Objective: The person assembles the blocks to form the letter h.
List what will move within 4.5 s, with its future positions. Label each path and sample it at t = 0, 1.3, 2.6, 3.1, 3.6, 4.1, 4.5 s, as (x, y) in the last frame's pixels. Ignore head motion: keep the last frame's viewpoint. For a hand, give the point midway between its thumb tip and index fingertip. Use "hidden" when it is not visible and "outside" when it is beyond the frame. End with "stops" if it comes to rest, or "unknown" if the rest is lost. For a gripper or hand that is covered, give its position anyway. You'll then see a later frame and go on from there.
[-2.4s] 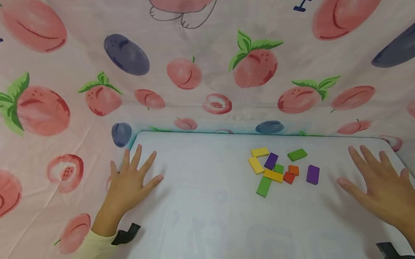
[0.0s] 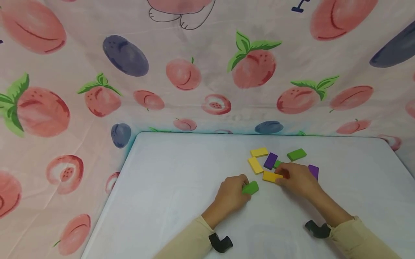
green rectangular block: (251, 189) (226, 195) stops
orange-yellow rectangular block: (272, 177) (244, 171) (228, 172) (226, 174) (225, 176) stops
left hand: (250, 190) (226, 191) (224, 189) (222, 193) (221, 197) stops
right hand: (275, 178) (243, 168) (228, 170) (228, 172) (228, 175) stops

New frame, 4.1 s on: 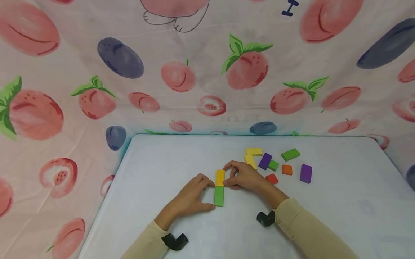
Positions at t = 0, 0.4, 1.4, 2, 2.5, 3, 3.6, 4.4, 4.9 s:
left hand: (216, 196) (216, 198) (219, 190) (219, 192) (219, 192) (219, 192) (218, 190) stops
right hand: (224, 177) (224, 177) (223, 179) (223, 179) (223, 179) (223, 179) (223, 178) (260, 165) (276, 157)

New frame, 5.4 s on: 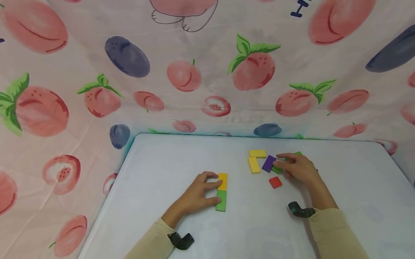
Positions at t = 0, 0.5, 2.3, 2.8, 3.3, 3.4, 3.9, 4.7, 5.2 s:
purple rectangular block: (268, 163) (269, 163) (270, 165) (270, 165) (258, 156) (254, 156) (238, 157) (225, 161) (225, 163)
right hand: (276, 159) (275, 162) (272, 165) (273, 162) (262, 152) (258, 152) (242, 153) (229, 156) (227, 158)

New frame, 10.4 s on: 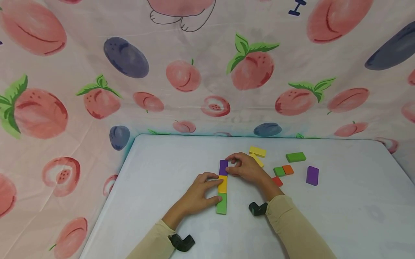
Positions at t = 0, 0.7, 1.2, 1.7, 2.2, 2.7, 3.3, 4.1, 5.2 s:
right hand: (227, 165) (227, 165) (227, 165) (227, 165) (227, 163) (242, 154) (255, 158) stops

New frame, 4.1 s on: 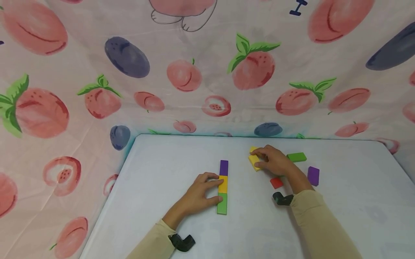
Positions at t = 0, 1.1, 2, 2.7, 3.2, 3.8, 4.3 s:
yellow rectangular block: (255, 163) (257, 164) (238, 151) (228, 150) (225, 151) stops
right hand: (254, 160) (256, 161) (238, 146) (231, 146) (228, 147) stops

